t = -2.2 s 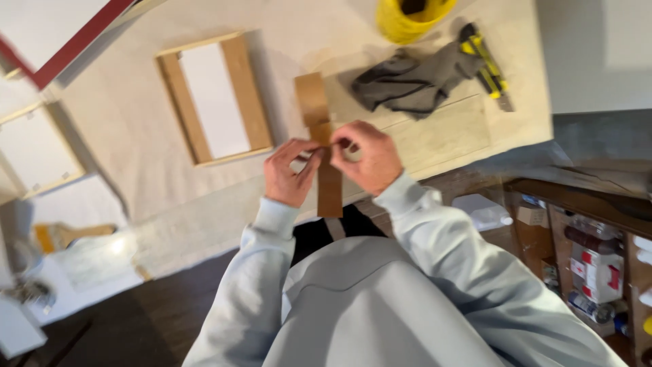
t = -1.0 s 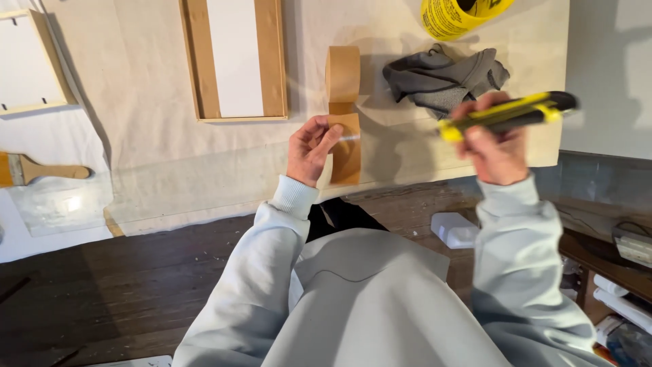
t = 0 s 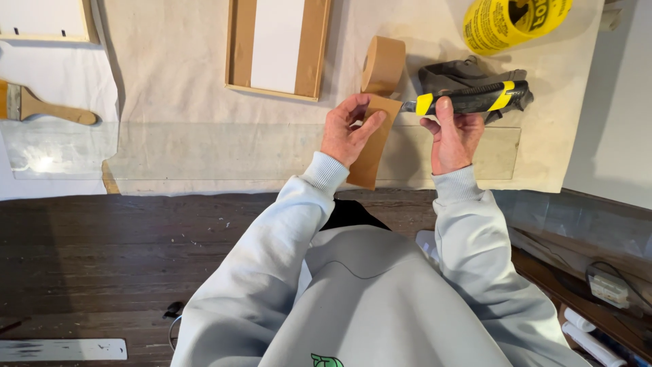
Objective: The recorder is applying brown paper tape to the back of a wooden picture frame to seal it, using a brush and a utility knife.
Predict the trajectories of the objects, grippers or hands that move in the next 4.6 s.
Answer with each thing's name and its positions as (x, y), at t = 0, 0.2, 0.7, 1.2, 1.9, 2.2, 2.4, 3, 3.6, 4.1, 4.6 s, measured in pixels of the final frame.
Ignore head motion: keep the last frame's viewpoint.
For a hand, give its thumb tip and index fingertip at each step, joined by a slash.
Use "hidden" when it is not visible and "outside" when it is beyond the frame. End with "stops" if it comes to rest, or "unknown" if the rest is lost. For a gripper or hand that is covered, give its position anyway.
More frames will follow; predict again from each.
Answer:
strip of brown paper tape: (373, 143) (375, 144) (373, 145) (371, 147) (372, 146) (367, 151) (368, 153) (387, 139) (454, 157) (440, 224) (348, 170)
yellow and black utility knife: (466, 100) (470, 101) (472, 106) (469, 100) (464, 96) (465, 96) (459, 98) (564, 99) (536, 107) stops
left hand: (383, 114)/(375, 103) (387, 114)/(380, 102) (387, 118)/(378, 101) (385, 124)/(377, 105) (387, 126)/(382, 100) (386, 129)/(382, 101) (386, 130)/(384, 103) (403, 107)/(402, 61) (452, 141)/(444, 107) (440, 173)/(442, 176) (294, 169)/(296, 172)
right hand: (445, 100)/(445, 98) (449, 102)/(450, 100) (448, 106)/(450, 103) (443, 105)/(447, 101) (438, 103)/(442, 99) (436, 103)/(441, 99) (428, 105)/(435, 100) (550, 112)/(569, 107) (498, 139)/(501, 124) (421, 190)/(428, 172) (390, 182)/(398, 164)

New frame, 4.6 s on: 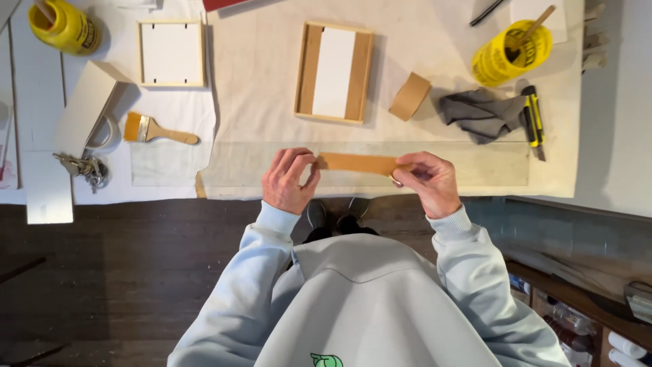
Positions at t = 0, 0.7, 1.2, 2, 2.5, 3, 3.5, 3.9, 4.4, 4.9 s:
strip of brown paper tape: (358, 163) (323, 164) (323, 164) (323, 164) (323, 164) (323, 164) (311, 170) (318, 163) (317, 165) (323, 166)
black foam brush with wooden handle: (530, 33) (530, 33) (505, 44) (509, 42) (536, 23) (512, 133) (345, 174) (329, 168) (354, 166) (367, 168)
yellow plastic cup: (510, 54) (510, 54) (490, 68) (483, 68) (489, 59) stops
left hand: (314, 161)/(315, 162) (475, 123)/(453, 59) (508, 80)/(502, 20) (500, 80)/(503, 20) (505, 69)/(489, 15) (372, 191)/(369, 173) (308, 196)/(295, 168) (298, 191)/(291, 162) (293, 189)/(291, 165) (297, 187)/(297, 165)
right hand: (394, 175)/(400, 160) (561, 50)/(568, 48) (517, 31)/(520, 26) (521, 18)/(533, 15) outside (541, 119)/(519, 117) (336, 169)/(334, 166) (318, 166)/(317, 161) (344, 163)/(343, 160) (353, 167)/(351, 161)

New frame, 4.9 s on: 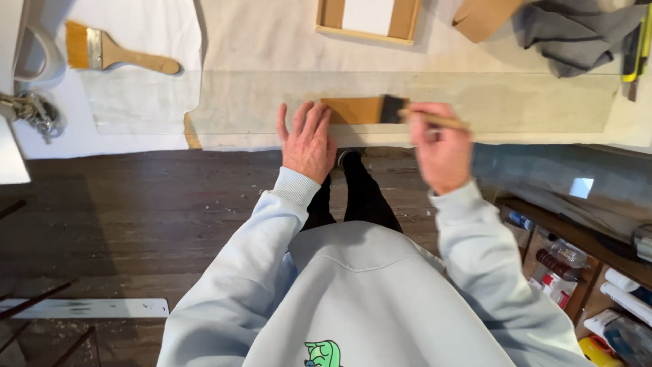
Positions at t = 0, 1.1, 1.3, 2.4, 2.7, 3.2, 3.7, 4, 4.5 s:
strip of brown paper tape: (363, 110) (361, 114) (357, 115) (347, 113) (359, 112) (358, 117) (372, 121) (393, 116) (378, 107)
black foam brush with wooden handle: (421, 115) (449, 116) (419, 104) (293, 101) (428, 84) (487, 124) (603, 3) outside hidden
left hand: (326, 137)/(330, 108) (327, 133)/(325, 113) (375, 154)/(372, 129) (401, 146)/(377, 109) (381, 151)/(377, 125) (380, 155)/(374, 134) (388, 151)/(388, 129) (408, 143)/(404, 122) (394, 146)/(380, 112)
right hand: (411, 115)/(409, 107) (440, 114)/(438, 107) (408, 105)/(405, 95) (299, 103)/(307, 98) (422, 81)/(420, 79) (481, 124)/(478, 113) unknown

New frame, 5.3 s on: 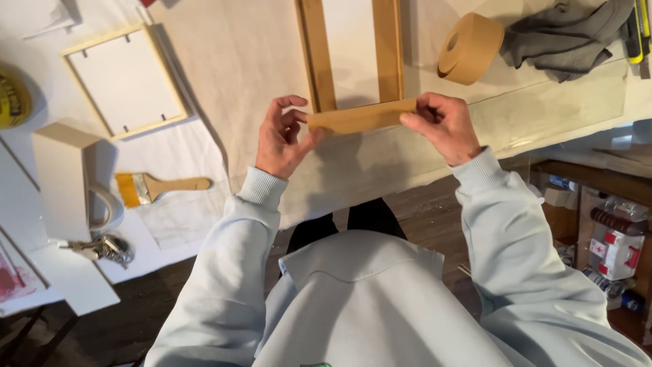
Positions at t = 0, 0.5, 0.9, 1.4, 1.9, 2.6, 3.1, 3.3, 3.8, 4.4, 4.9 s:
strip of brown paper tape: (362, 117) (355, 97) (353, 103) (358, 104) stops
left hand: (320, 132)/(303, 102) (315, 117)/(297, 86) (313, 117)/(297, 82) (314, 115)/(302, 78) (316, 117)/(306, 78) stops
right hand: (398, 115)/(408, 118) (399, 95)/(401, 93) (398, 102)/(400, 98) (401, 103)/(406, 95) (402, 106)/(408, 97) (398, 106)/(406, 97) (400, 103)/(407, 98) (400, 103)/(408, 97) (400, 102)/(408, 96) (403, 101)/(414, 87) (408, 107)/(421, 88)

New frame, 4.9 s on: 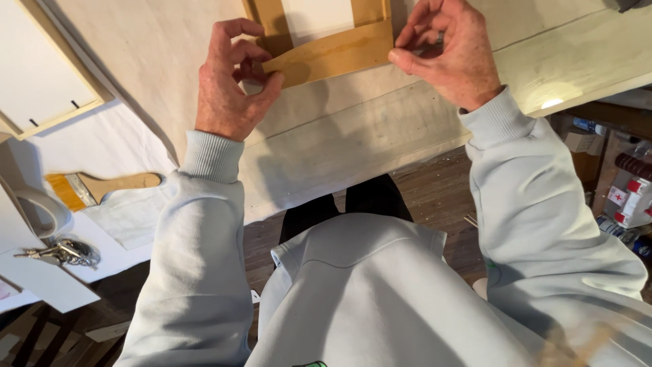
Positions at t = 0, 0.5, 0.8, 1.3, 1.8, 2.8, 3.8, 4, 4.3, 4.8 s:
strip of brown paper tape: (329, 55) (333, 59) (329, 58) (335, 61) (326, 59) (318, 67) (317, 62) (316, 56) (326, 62) (329, 52)
left hand: (276, 81)/(256, 32) (281, 86)/(264, 38) (276, 87)/(266, 44) (282, 111)/(274, 97) (272, 94)/(261, 94) (304, 110)/(260, 67) (312, 107)/(253, 65) (312, 104)/(256, 63) (309, 109)/(248, 71) (298, 120)/(275, 78)
right hand: (395, 56)/(409, 26) (398, 60)/(413, 26) (396, 59)/(411, 27) (404, 58)/(422, 24) (393, 60)/(411, 38) (339, 111)/(363, 47) (334, 107)/(363, 35) (331, 106)/(364, 33) (345, 111)/(384, 40) (324, 138)/(323, 77)

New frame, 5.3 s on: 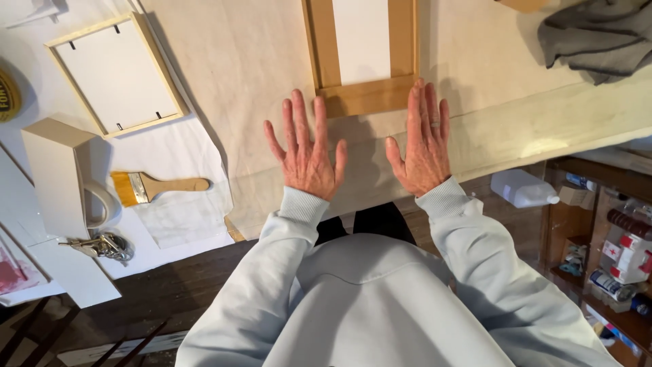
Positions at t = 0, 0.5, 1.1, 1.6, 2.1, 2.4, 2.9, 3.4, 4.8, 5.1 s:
strip of brown paper tape: (368, 98) (368, 95) (377, 89) stops
yellow and black utility knife: hidden hidden outside outside (620, 128) (391, 142) (334, 134) (330, 133) (340, 143) (344, 143)
left hand: (341, 135)/(317, 96) (354, 131)/(312, 90) (320, 213)/(320, 221) (333, 163)/(314, 138) (340, 136)/(332, 119) (337, 128)/(335, 102) (331, 120)/(333, 99) (331, 120)/(334, 99) (325, 114)/(332, 94) (326, 102)/(331, 92)
right hand: (387, 134)/(413, 87) (381, 133)/(424, 83) (445, 198)/(446, 176) outside (603, 146)/(612, 127) (400, 149)/(413, 138) (343, 145)/(356, 129) (341, 145)/(347, 127) (345, 149)/(346, 133) (347, 152)/(354, 135)

